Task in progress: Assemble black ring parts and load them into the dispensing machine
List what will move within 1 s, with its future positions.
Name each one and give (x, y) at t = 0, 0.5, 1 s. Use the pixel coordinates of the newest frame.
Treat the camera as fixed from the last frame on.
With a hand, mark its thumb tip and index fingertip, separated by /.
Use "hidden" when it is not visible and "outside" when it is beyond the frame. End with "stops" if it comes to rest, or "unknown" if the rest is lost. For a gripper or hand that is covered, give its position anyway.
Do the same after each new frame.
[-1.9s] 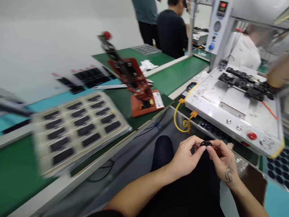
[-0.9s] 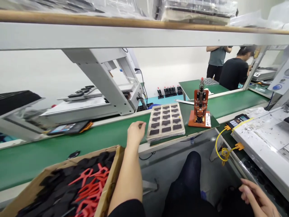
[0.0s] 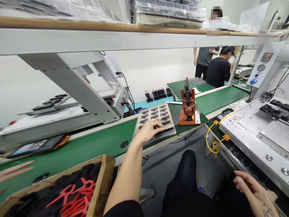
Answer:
right hand: (238, 180)/(235, 173) (182, 148)/(179, 144) (177, 144)/(171, 139)

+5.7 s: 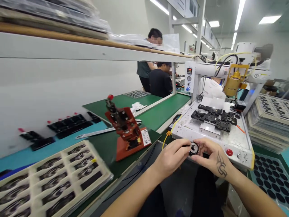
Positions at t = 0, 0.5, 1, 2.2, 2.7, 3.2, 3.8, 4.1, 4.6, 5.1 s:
black ring part: hidden hidden hidden (209, 119) (195, 139) (210, 170) (207, 175) (207, 174) (210, 166) (206, 170)
black ring part: (194, 148) (231, 136) (273, 140) (227, 116) (226, 111) stops
black round cover disc: hidden hidden hidden hidden hidden hidden hidden hidden (226, 175) (217, 170)
left hand: (188, 151)/(192, 151) (218, 130)/(222, 124) (229, 119)/(226, 116) (209, 124)/(210, 119) (195, 144)/(198, 135) (210, 176)/(214, 168) (206, 182)/(211, 174) (207, 182)/(210, 174) (211, 172)/(213, 166) (212, 180)/(207, 167)
right hand: (191, 157)/(191, 144) (227, 141)/(229, 133) (266, 144)/(266, 137) (226, 118)/(225, 118) (242, 128)/(241, 127) (231, 161)/(230, 162) (215, 169)/(212, 163) (216, 173)/(211, 169) (229, 178)/(227, 177) (218, 168)/(220, 172)

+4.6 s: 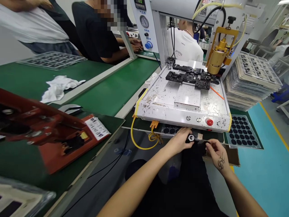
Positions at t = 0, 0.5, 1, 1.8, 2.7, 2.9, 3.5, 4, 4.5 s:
black ring part: (191, 138) (186, 148) (184, 151) (185, 154) (185, 152) (184, 153) (179, 150) stops
black round cover disc: (205, 142) (197, 143) (197, 149) (185, 153) (186, 151) (184, 152) (178, 149) stops
left hand: (192, 143)/(193, 137) (192, 157)/(186, 144) (183, 150)/(187, 143) (184, 154)/(188, 144) (184, 157)/(186, 144) (182, 158)/(182, 137) (178, 155)/(179, 148) (177, 157)/(179, 150) (177, 157)/(180, 150)
right hand: (208, 144)/(206, 143) (198, 143)/(200, 143) (198, 147)/(201, 153) (188, 151)/(192, 156) (186, 152)/(192, 153) (185, 155)/(182, 151) (180, 150)/(180, 149) (179, 152)/(181, 152) (180, 152)/(182, 152)

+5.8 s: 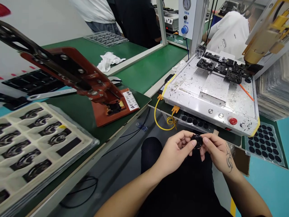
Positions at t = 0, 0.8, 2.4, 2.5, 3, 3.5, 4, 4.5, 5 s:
black ring part: (197, 142) (198, 142) outside outside outside hidden hidden hidden hidden
black ring part: (239, 70) (239, 70) (239, 70) (239, 70) (239, 70) (239, 70) (239, 70) (245, 67) (251, 64)
black ring part: (37, 170) (37, 170) (37, 170) (37, 170) (22, 155) (199, 129) (264, 105) outside (284, 82)
black round cover disc: (197, 141) (198, 141) outside outside outside hidden hidden hidden hidden
left hand: (198, 142)/(195, 140) (199, 146)/(199, 141) outside outside (46, 149)/(40, 153) (192, 131)/(199, 129) (234, 90)/(235, 81) (236, 86)/(232, 82) (241, 85)/(239, 81)
right hand: (203, 138)/(197, 140) (199, 142)/(199, 141) (183, 144)/(182, 139) (182, 145)/(181, 139) (188, 141)/(184, 143) (191, 136)/(192, 121) (249, 110)/(251, 103) outside/(288, 106) (263, 88)/(260, 87)

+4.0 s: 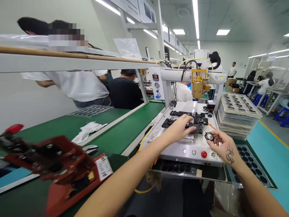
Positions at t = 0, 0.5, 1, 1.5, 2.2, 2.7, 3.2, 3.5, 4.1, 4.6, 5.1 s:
black ring part: (201, 118) (199, 116) (197, 114) (195, 111) (174, 140) (180, 182) (185, 185) (184, 184) (186, 177) (183, 180) (179, 187)
black ring part: (209, 136) (231, 131) (213, 118) (200, 118) (201, 117) (197, 114) stops
black round cover disc: hidden hidden hidden hidden hidden hidden hidden hidden (200, 181) (197, 178) (193, 185)
left hand: (195, 128)/(194, 122) (202, 122)/(198, 119) (205, 120)/(203, 118) (196, 115)/(195, 109) (171, 147)/(174, 136) (179, 188)/(183, 175) (184, 193)/(188, 183) (184, 192)/(188, 183) (187, 182)/(189, 174) (186, 187)/(183, 175) (174, 183)/(180, 179)
right hand: (208, 141)/(209, 135) (230, 135)/(230, 129) (213, 121)/(214, 119) (200, 122)/(201, 120) (205, 120)/(204, 118) (208, 164)/(208, 163) (191, 176)/(189, 171) (191, 176)/(187, 174) (204, 185)/(203, 185) (196, 178)/(198, 176) (194, 180)/(197, 187)

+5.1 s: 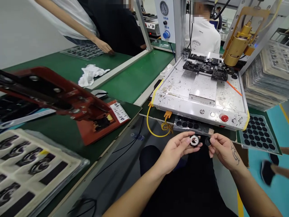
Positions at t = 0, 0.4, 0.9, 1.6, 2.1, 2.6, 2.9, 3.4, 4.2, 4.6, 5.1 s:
black ring part: (195, 140) (195, 144) (194, 145) (195, 146) (195, 145) (195, 146) (196, 146) (196, 145) (195, 144) (193, 140) (192, 142)
black round cover disc: (208, 141) (206, 143) (208, 146) (208, 146) (205, 146) (196, 145) (196, 146) (196, 144) (196, 144) (193, 139) (192, 141)
left hand: (192, 138)/(195, 134) (193, 142)/(196, 136) (192, 142)/(196, 137) (192, 144)/(197, 138) (192, 144)/(196, 137) (193, 144)/(198, 137) (194, 145)/(198, 137) (198, 149)/(200, 140) (194, 149)/(195, 130) (192, 145)/(193, 142) (191, 146)/(192, 144)
right hand: (210, 138)/(211, 143) (208, 140)/(211, 147) (211, 142)/(214, 149) (210, 142)/(212, 148) (207, 142)/(210, 149) (200, 143)/(203, 149) (200, 143)/(203, 149) (200, 145)/(204, 151) (197, 147)/(192, 145) (195, 141)/(195, 140) (194, 143)/(193, 142)

